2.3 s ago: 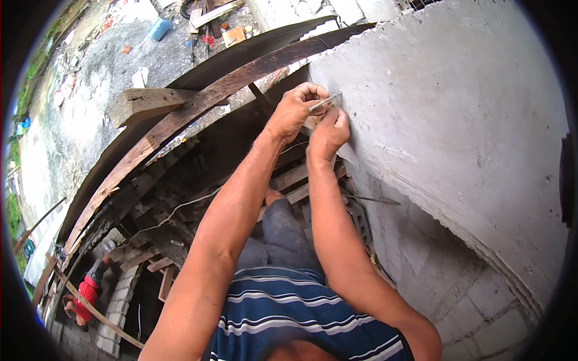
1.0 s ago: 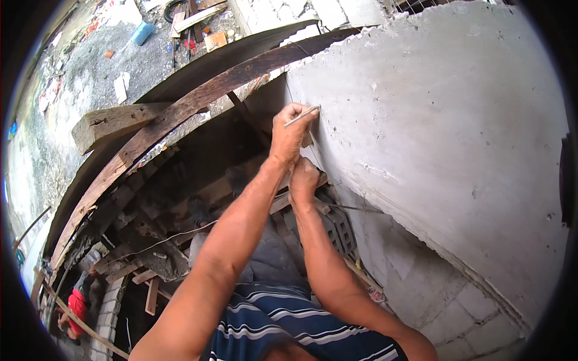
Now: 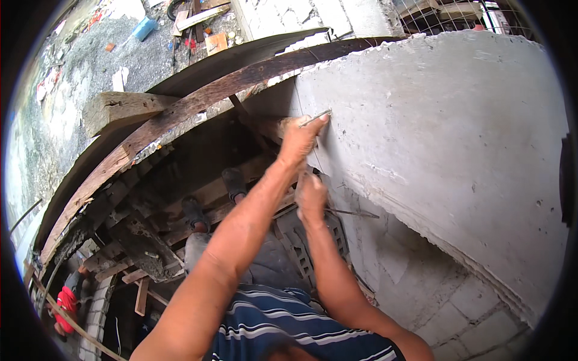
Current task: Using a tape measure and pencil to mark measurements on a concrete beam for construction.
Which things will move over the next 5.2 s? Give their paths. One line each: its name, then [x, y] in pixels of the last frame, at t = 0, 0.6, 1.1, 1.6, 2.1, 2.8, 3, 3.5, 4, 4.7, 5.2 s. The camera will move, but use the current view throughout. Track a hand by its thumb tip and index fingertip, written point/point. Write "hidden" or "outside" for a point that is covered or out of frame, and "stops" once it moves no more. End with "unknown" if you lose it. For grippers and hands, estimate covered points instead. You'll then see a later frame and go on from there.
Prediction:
thin white string line: [305, 167] [163, 235] [168, 183] [98, 241] stops
left hand: [326, 113]/[318, 131] [293, 110]/[273, 118] [162, 183]/[159, 178] [158, 271]/[139, 266] [194, 303]/[191, 303] [214, 296]/[218, 291] [212, 292]/[211, 285] [204, 289]/[209, 276] [211, 313]/[226, 290] [219, 276]/[238, 272] [214, 290]/[235, 281]
right hand: [303, 174]/[301, 182] [269, 148]/[265, 148] [273, 214]/[270, 210] [106, 84]/[116, 57] [139, 68]/[146, 47] [138, 67]/[143, 49] [128, 65]/[141, 46] [124, 62]/[141, 43] [129, 57]/[142, 40] [125, 64]/[140, 41] [136, 52]/[145, 34]

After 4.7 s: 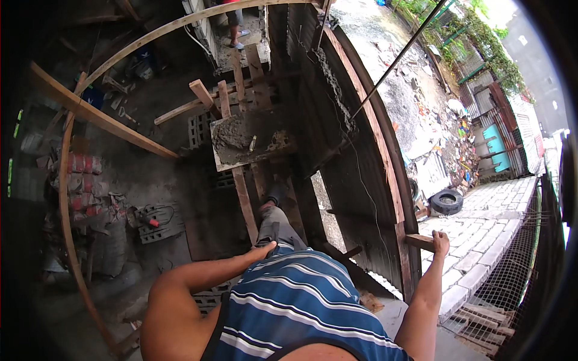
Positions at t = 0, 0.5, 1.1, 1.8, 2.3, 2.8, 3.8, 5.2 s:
left hand: [275, 241]/[253, 249] [279, 240]/[256, 249] [280, 242]/[272, 254] [275, 241]/[277, 254] [273, 242]/[272, 254] [275, 243]/[272, 255] [274, 244]/[273, 257] [278, 242]/[283, 256]

